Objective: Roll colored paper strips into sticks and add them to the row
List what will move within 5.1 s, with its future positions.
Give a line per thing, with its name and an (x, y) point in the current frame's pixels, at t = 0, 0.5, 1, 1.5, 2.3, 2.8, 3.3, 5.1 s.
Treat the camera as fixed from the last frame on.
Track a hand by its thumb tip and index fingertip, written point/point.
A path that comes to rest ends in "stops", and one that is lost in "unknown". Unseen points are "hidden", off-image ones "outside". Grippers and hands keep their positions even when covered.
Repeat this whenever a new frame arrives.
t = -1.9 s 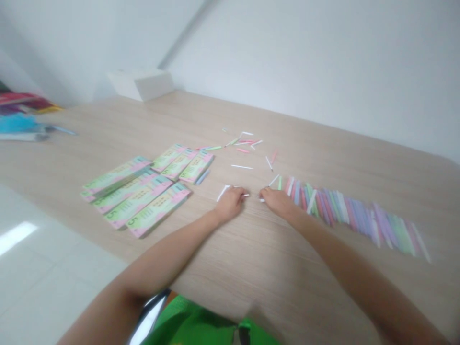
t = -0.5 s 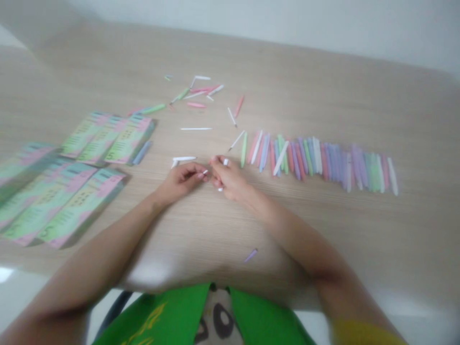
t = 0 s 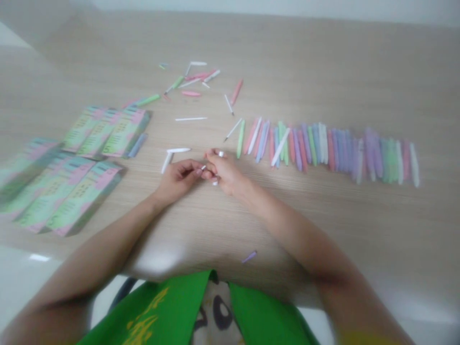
white tube: (218, 169) (214, 170) (216, 172) (217, 173) (210, 176) (210, 180) (220, 176) (203, 173)
small thin white piece: (203, 168) (203, 165) (203, 167) (203, 166) (202, 161) (199, 162) (194, 164) hidden
left hand: (204, 173)/(206, 173) (202, 168)/(207, 169) (202, 170)/(208, 170) (202, 168)/(210, 171) (199, 161)/(201, 161) (198, 170)/(204, 158) (190, 165)/(197, 161) (195, 193)/(209, 170)
right hand: (203, 148)/(207, 158) (200, 150)/(213, 166) (201, 153)/(212, 162) (205, 155)/(212, 161) (202, 153)/(207, 167) (194, 160)/(199, 168) (226, 155)/(225, 167) (212, 156)/(214, 176)

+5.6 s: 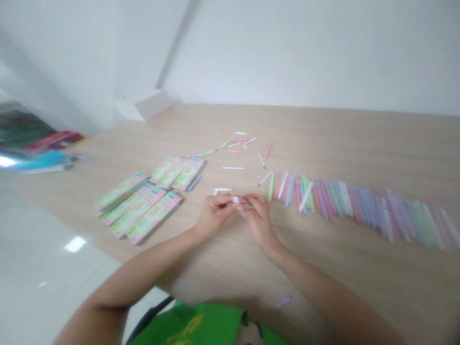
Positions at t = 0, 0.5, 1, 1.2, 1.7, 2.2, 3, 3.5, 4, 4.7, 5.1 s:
white tube: (239, 205) (274, 264) (337, 325) (319, 314) (284, 244) (277, 232) (262, 221) (248, 254) (241, 255) (246, 251) (248, 252)
long thin white stick: (233, 168) (233, 168) (233, 168) (233, 168) (233, 168) (233, 168) (240, 190) (224, 236) (221, 244) (234, 248) (238, 249)
left hand: (244, 208)/(244, 204) (271, 285)/(264, 246) (278, 275)/(277, 270) (248, 221)/(247, 219) (222, 171)/(223, 169) (229, 169)/(230, 158) (242, 189)/(244, 193) (227, 235)/(230, 240) (225, 251)/(229, 249) (231, 247)/(240, 245) (233, 249)/(235, 245)
right hand: (250, 208)/(240, 202) (281, 273)/(271, 278) (335, 334)/outside (322, 322)/(314, 333) (284, 250)/(282, 257) (279, 236)/(274, 241) (263, 225)/(259, 231) (252, 254)/(246, 264) (248, 254)/(239, 260) (252, 251)/(245, 257) (252, 252)/(247, 258)

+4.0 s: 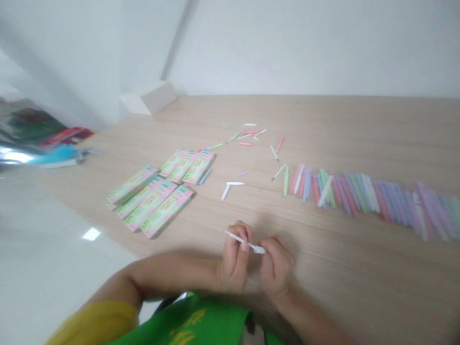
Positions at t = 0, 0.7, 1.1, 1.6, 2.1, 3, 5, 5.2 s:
white tube: (259, 250) (265, 246) (267, 247) (262, 235) (274, 239) (294, 235) hidden hidden
long thin white stick: (240, 240) (255, 244) (259, 244) (253, 230) (264, 226) (288, 224) hidden hidden
short white tube: (226, 192) (226, 192) (226, 192) (226, 192) (226, 192) (226, 192) (225, 186) (209, 195)
left hand: (245, 246)/(249, 244) (252, 242)/(261, 240) (254, 245)/(255, 240) (251, 230)/(250, 235) (260, 224)/(258, 225) (304, 241)/(293, 245) (227, 189)/(225, 190) (214, 194)/(217, 189)
right hand: (267, 250)/(258, 256) (270, 247)/(263, 252) (272, 247)/(266, 254) (270, 238)/(268, 248) (271, 229)/(270, 242) (297, 215)/(295, 247) unknown

